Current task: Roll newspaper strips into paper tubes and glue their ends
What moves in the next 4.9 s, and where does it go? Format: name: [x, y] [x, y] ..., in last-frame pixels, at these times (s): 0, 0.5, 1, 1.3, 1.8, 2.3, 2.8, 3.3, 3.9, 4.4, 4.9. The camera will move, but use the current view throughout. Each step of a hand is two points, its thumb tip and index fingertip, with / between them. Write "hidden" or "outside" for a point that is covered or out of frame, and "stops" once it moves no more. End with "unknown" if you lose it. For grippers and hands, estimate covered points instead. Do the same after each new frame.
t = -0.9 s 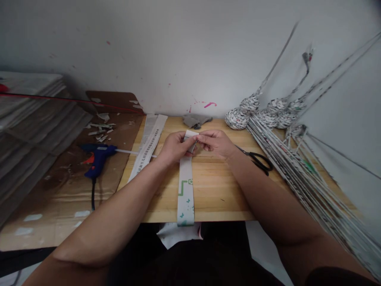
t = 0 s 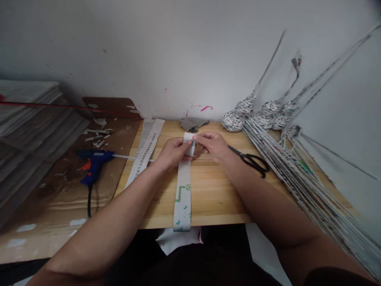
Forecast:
left hand: [196, 140]/[197, 146] [195, 141]/[196, 144] [197, 142]/[197, 146] [195, 142]/[197, 145] [195, 138]/[195, 143] [196, 138]/[195, 145] [195, 140]/[196, 146] [195, 142]/[196, 147] [195, 141]/[196, 145] [192, 137]/[190, 139] [194, 139]/[189, 140]

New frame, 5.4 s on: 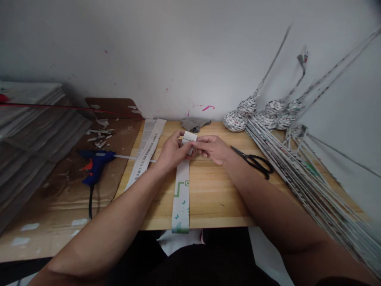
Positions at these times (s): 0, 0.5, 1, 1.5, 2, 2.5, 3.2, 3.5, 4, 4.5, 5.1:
left hand: [196, 142]/[191, 138] [197, 149]/[195, 138] [197, 149]/[195, 143] [201, 148]/[200, 147] [192, 135]/[193, 140] [192, 134]/[194, 139] [197, 140]/[197, 137] [198, 141]/[197, 139] [197, 149]/[197, 142] [198, 141]/[198, 145] [189, 137]/[197, 137]
right hand: [192, 144]/[192, 146] [192, 142]/[195, 146] [192, 141]/[196, 145] [194, 137]/[199, 142] [194, 139]/[194, 143] [191, 141]/[190, 143] [193, 140]/[193, 146] stops

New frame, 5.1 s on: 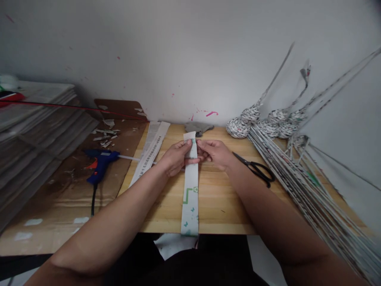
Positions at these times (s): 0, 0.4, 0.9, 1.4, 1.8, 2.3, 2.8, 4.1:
left hand: [193, 141]/[201, 142] [193, 141]/[201, 141] [201, 146]/[203, 144] [204, 151]/[203, 145] [204, 152]/[202, 147] [199, 141]/[196, 149] [203, 146]/[201, 152] [196, 141]/[197, 147]
right hand: [195, 143]/[197, 150] [194, 145]/[196, 152] [194, 146]/[194, 150] [195, 151]/[196, 152] [195, 152]/[198, 153] [193, 149]/[197, 152] [198, 142]/[197, 146] [198, 136]/[199, 132]

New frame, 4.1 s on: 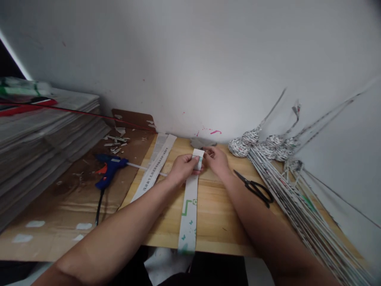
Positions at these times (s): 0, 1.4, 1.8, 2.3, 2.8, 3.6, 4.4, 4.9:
left hand: [202, 156]/[202, 162] [206, 163]/[204, 170] stops
right hand: [203, 152]/[203, 148] [207, 161]/[203, 167] [207, 161]/[206, 169] [206, 161]/[204, 166] [206, 161]/[205, 164] [208, 160]/[205, 165] [207, 159]/[206, 165] [207, 158]/[211, 166]

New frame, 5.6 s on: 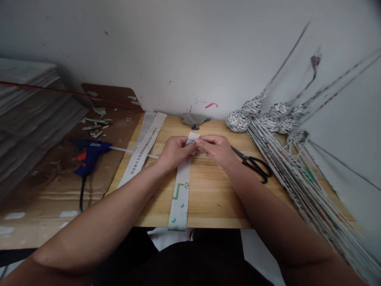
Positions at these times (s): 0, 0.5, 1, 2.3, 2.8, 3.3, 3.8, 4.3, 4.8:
right hand: [196, 141]/[194, 145] [200, 137]/[200, 146] [198, 138]/[201, 147] [197, 137]/[200, 142] [196, 138]/[202, 142] [205, 131]/[203, 133] [197, 139]/[196, 143] [197, 139]/[201, 144] [198, 140]/[203, 142]

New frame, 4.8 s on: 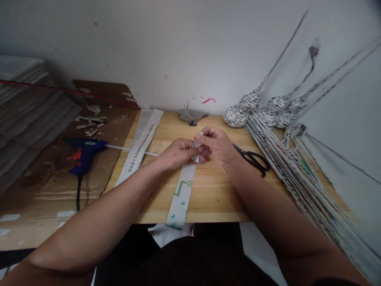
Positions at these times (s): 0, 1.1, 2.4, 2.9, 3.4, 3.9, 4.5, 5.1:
left hand: [206, 149]/[207, 156] [207, 151]/[208, 160] [210, 154]/[211, 163] stops

